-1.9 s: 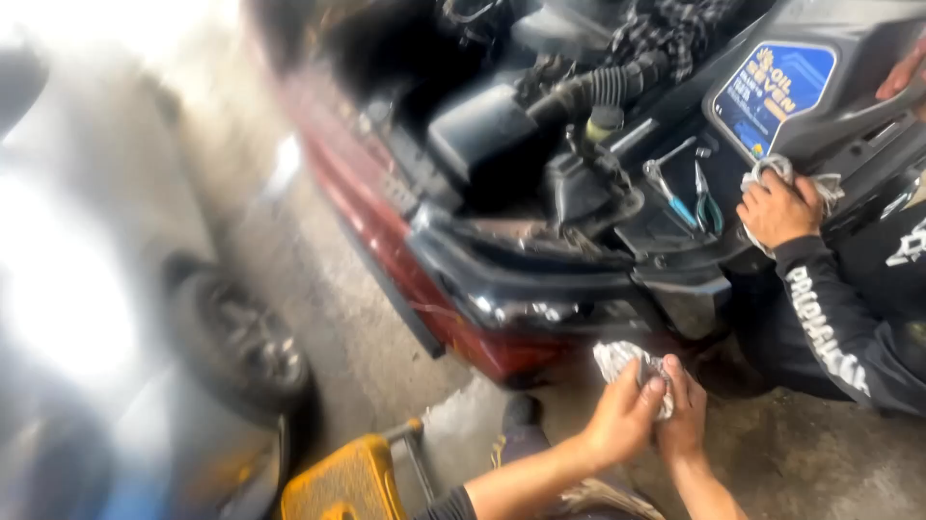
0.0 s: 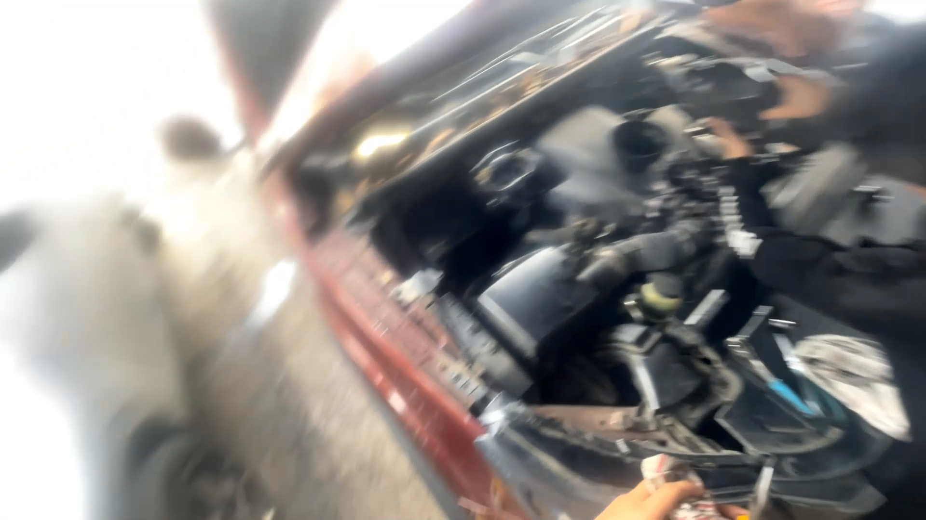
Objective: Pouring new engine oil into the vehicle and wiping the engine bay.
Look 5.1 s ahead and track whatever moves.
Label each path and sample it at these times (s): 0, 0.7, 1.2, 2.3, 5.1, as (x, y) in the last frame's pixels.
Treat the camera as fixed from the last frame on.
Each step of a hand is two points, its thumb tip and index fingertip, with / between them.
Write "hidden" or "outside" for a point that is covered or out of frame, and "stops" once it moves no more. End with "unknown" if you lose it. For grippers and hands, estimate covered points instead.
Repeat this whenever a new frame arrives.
dirty white patterned rag: (683, 491) (688, 450) (601, 460) (602, 449) (438, 357)
yellow-handled pliers: (758, 506) (727, 449) (732, 456) (730, 449) (706, 447)
left hand: (682, 519)/(694, 491) (699, 496)/(686, 453) (564, 404)/(556, 372) (567, 408)/(555, 376) (416, 342)/(428, 322)
right hand: outside/(755, 483) (717, 469)/(723, 448) (720, 465)/(736, 444) (715, 462)/(730, 444) (701, 459)/(717, 454)

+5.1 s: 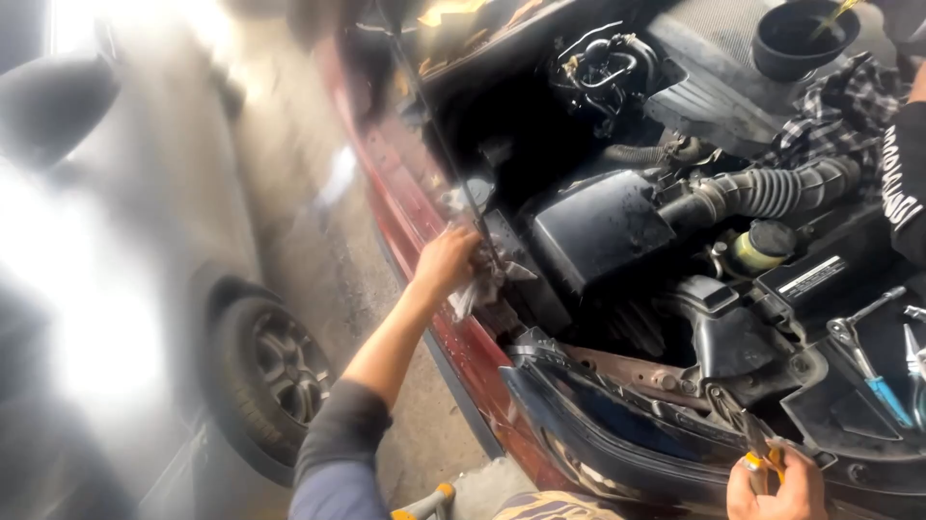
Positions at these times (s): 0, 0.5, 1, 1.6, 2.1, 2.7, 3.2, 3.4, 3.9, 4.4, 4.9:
dirty white patterned rag: (480, 283) (514, 254) (495, 243) (454, 259) (610, 423) (585, 381) (576, 357) (607, 413) (615, 422) (529, 351) (539, 350)
yellow-handled pliers: (762, 454) (763, 441) (764, 428) (857, 430) (912, 466) (912, 466) (912, 466) (912, 466) (912, 466) (912, 466) hidden
left hand: (460, 264)/(475, 244) (492, 251)/(504, 233) (475, 241)/(479, 225) (446, 250)/(435, 243) (644, 416)/(622, 363) unknown

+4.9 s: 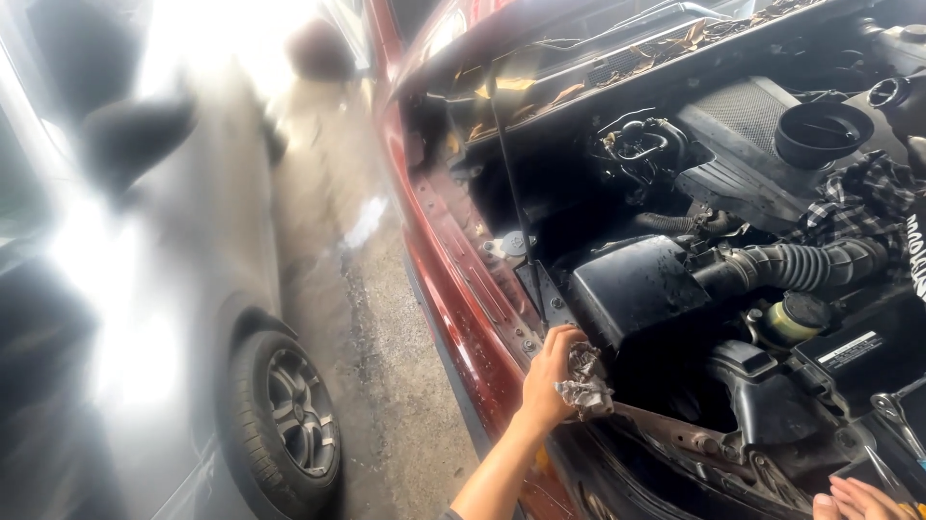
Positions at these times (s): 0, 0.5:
left hand: (595, 371)/(584, 337) (594, 352)/(576, 350)

